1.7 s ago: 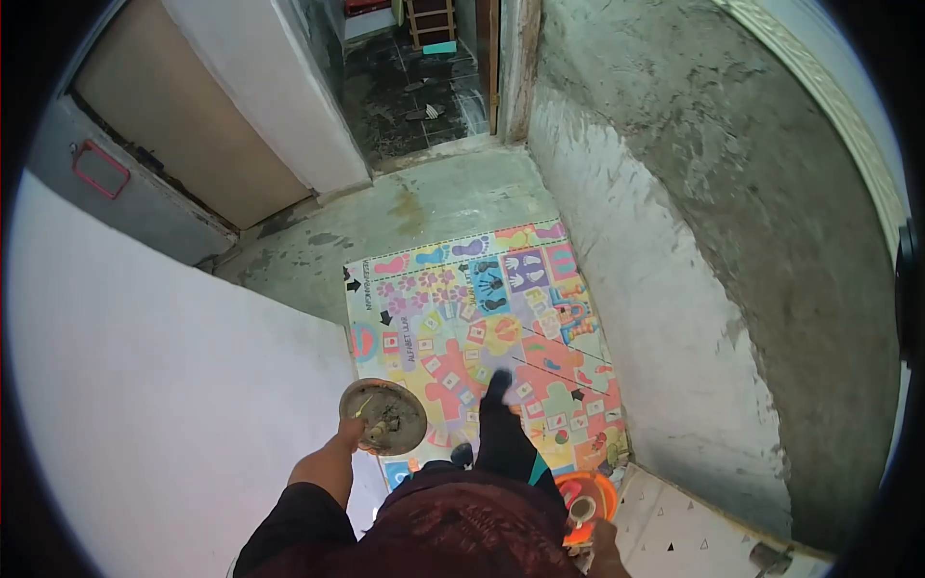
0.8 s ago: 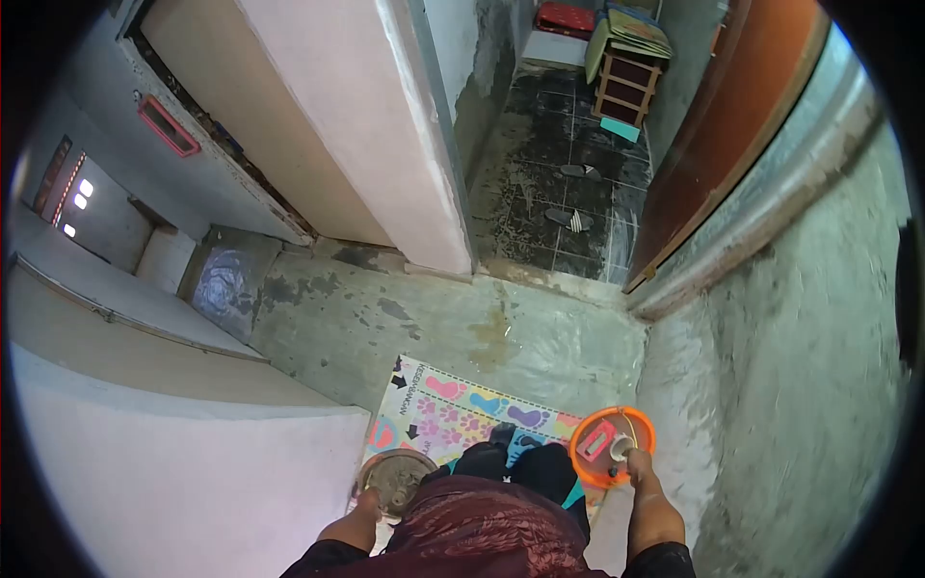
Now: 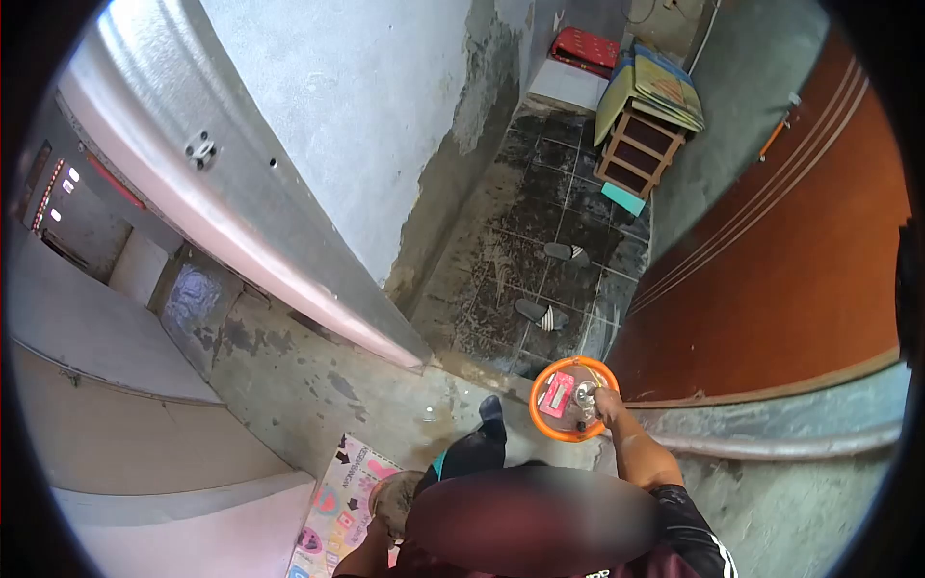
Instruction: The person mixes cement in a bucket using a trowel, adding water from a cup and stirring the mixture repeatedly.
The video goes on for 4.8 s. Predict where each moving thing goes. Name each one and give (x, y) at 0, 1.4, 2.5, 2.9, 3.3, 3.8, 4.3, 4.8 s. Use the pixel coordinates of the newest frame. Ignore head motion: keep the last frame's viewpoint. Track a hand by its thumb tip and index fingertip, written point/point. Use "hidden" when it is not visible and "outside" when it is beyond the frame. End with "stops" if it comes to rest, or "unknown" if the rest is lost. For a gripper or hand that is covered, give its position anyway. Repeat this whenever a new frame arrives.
cement-coated mixing bucket: (396, 500) (411, 448) (510, 252) (516, 231) (540, 207) (566, 193) (569, 185) (568, 185)
orange water bucket: (572, 399) (614, 302) (645, 213) (639, 227) (633, 219) stops
wooden-handled trowel: hidden hidden (513, 254) (521, 235) (543, 211) (570, 196) (571, 188) (573, 187)
white cup: (584, 393) (626, 291) (654, 204) (648, 213) (641, 206) (638, 209) (636, 212) (634, 215)
pink scrub brush: (556, 394) (599, 299) (635, 208) (629, 222) stops
left hand: (382, 519)/(386, 523) (407, 449)/(411, 452) (522, 219)/(522, 222) (530, 208)/(526, 209) (548, 184)/(547, 187) (583, 167)/(575, 171) (566, 149)/(553, 148) (551, 217)/(541, 221)
right hand: (591, 391)/(588, 397) (634, 263)/(635, 268) (660, 178)/(656, 188) (646, 205)/(644, 208) (641, 201)/(642, 207) (633, 197)/(634, 203) (633, 207)/(633, 211) (644, 241)/(644, 247)

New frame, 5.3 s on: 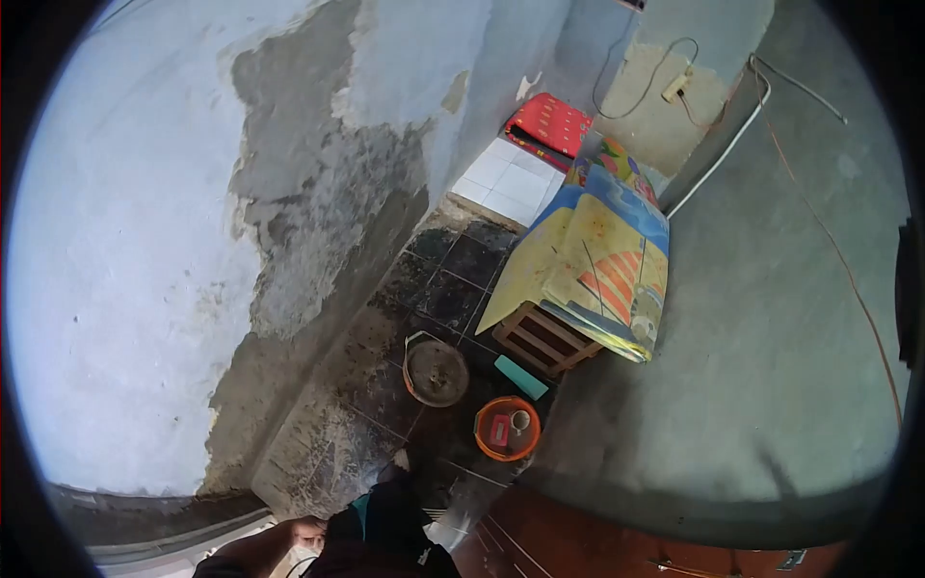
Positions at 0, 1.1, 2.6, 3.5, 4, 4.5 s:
left hand: (330, 531)/(332, 532) (212, 480)/(215, 485) (350, 491)/(346, 495) (331, 560)/(330, 559) (305, 547)/(307, 548) (373, 429)/(373, 428)
right hand: (523, 542)/(524, 542) (467, 499)/(467, 498) (501, 460)/(506, 463) (396, 537)/(403, 536) (392, 504)/(395, 505) (422, 372)/(437, 372)

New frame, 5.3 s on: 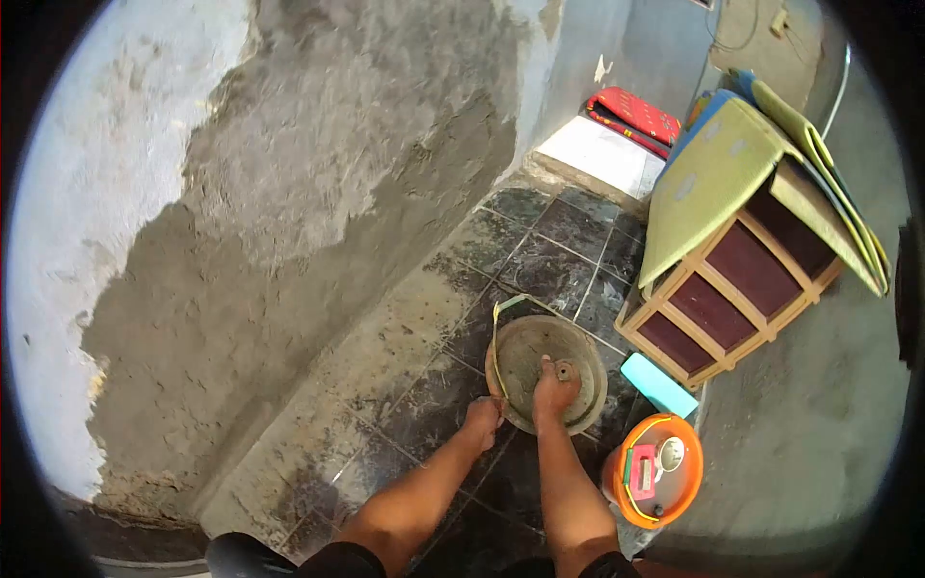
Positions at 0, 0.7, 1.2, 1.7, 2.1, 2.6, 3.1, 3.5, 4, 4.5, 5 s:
cement-coated mixing bucket: (545, 374) (486, 423) stops
wooden-handled trowel: (559, 373) (512, 421) (527, 403) (500, 402) (436, 429) (446, 437) stops
left hand: (498, 401)/(505, 402) (431, 446)/(439, 447) (418, 439)/(423, 438) (419, 438)/(424, 436) (413, 440)/(422, 437) (383, 424)/(387, 420) (370, 372)/(371, 369) (315, 436)/(311, 433) (289, 424)/(290, 413) (275, 436)/(276, 428) (276, 438)/(277, 431)
right hand: (549, 358)/(555, 369) (498, 406)/(506, 411) (512, 371)/(519, 378) (474, 394)/(483, 386) (395, 451)/(409, 442) (651, 435)/(652, 436) (656, 470)/(650, 471) (650, 478)/(648, 480) (668, 475)/(664, 475) (685, 476)/(678, 482) (686, 478)/(683, 483)

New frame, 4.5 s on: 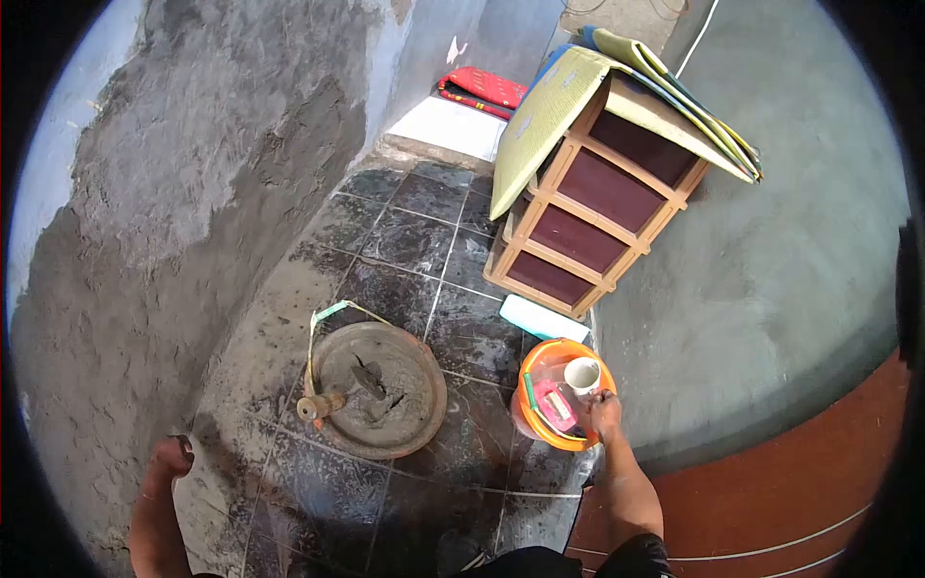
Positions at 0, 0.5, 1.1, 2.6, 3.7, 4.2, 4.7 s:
white cup: (581, 377) (582, 378) (588, 358) (380, 346) (578, 377) (524, 400) (524, 400)
left hand: (188, 456)/(187, 448) (190, 458)/(188, 452) (194, 463)/(192, 459) (207, 469)/(208, 468) (204, 464)/(201, 470) (211, 457)/(207, 460) (206, 466)/(201, 464)
right hand: (597, 391)/(592, 398) (599, 392)/(598, 399) (615, 376)/(608, 384) (432, 355)/(445, 358) (588, 391)/(590, 393) (398, 405)/(402, 376) (485, 359)/(504, 339)

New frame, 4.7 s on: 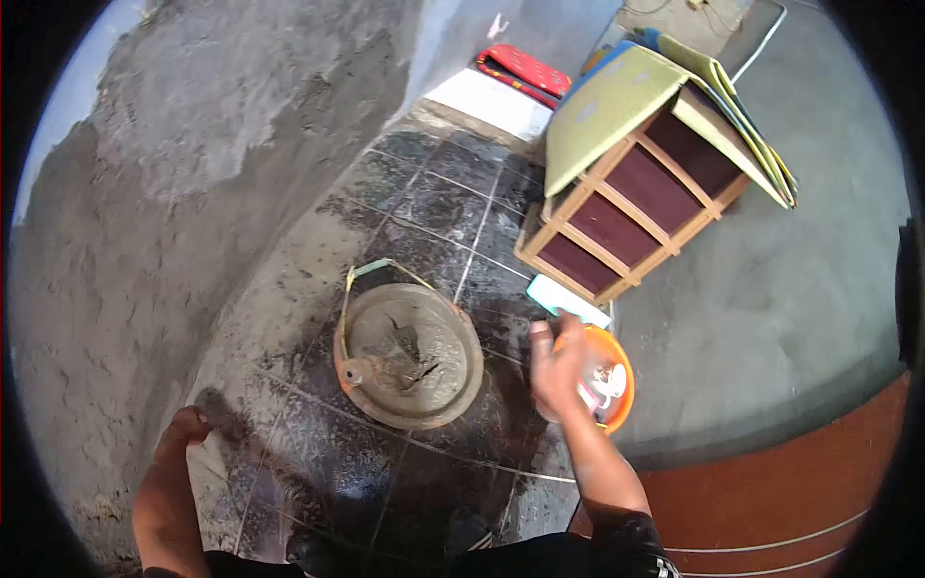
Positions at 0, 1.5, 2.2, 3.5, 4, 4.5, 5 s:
white cup: (611, 380) (599, 365) (627, 365) (442, 313) (476, 293) (629, 343) (602, 377)
right hand: (544, 334)/(562, 316) (611, 375)/(619, 359) (632, 387)/(630, 387) (474, 328)/(481, 323) (508, 310)/(510, 322) (639, 358)/(635, 367) (529, 352)/(537, 331)

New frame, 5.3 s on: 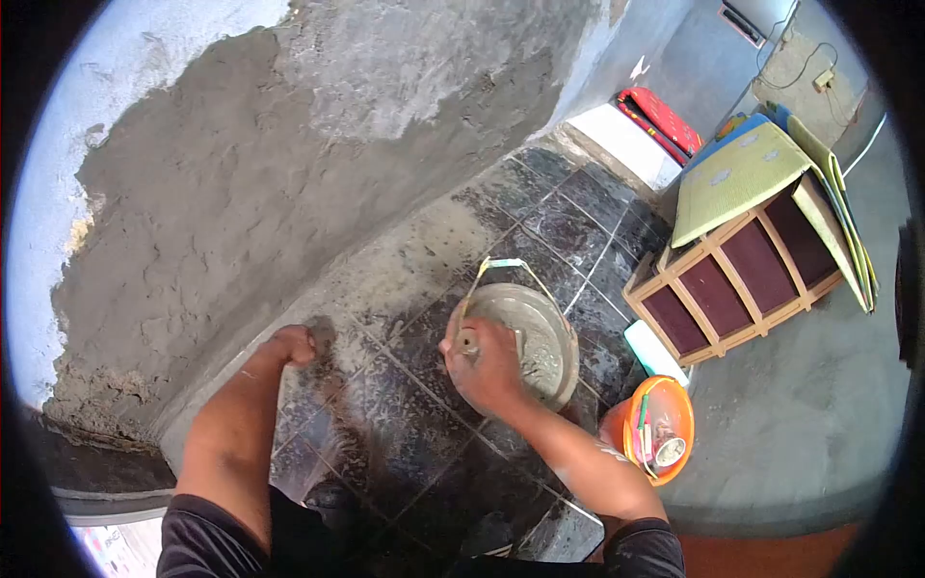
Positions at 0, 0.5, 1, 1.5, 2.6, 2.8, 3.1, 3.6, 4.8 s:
wooden-handled trowel: (476, 344) (564, 334) (563, 326) (516, 384) (557, 327) (537, 335) (538, 360) (549, 377) (548, 319)
left hand: (306, 351)/(303, 348) (281, 356)/(278, 357) (292, 351)/(291, 351) (331, 340)/(326, 343) (403, 319)/(398, 326) (458, 323)/(452, 326) (452, 328)/(452, 325) (451, 323)/(452, 323) (458, 328)/(452, 323)
right hand: (452, 346)/(469, 324) (593, 302)/(596, 305) (588, 287)/(580, 301) (511, 376)/(526, 384) (573, 299)/(574, 299) (543, 311)/(551, 312) (542, 349)/(550, 350) (560, 369)/(571, 368) (554, 305)/(560, 305)

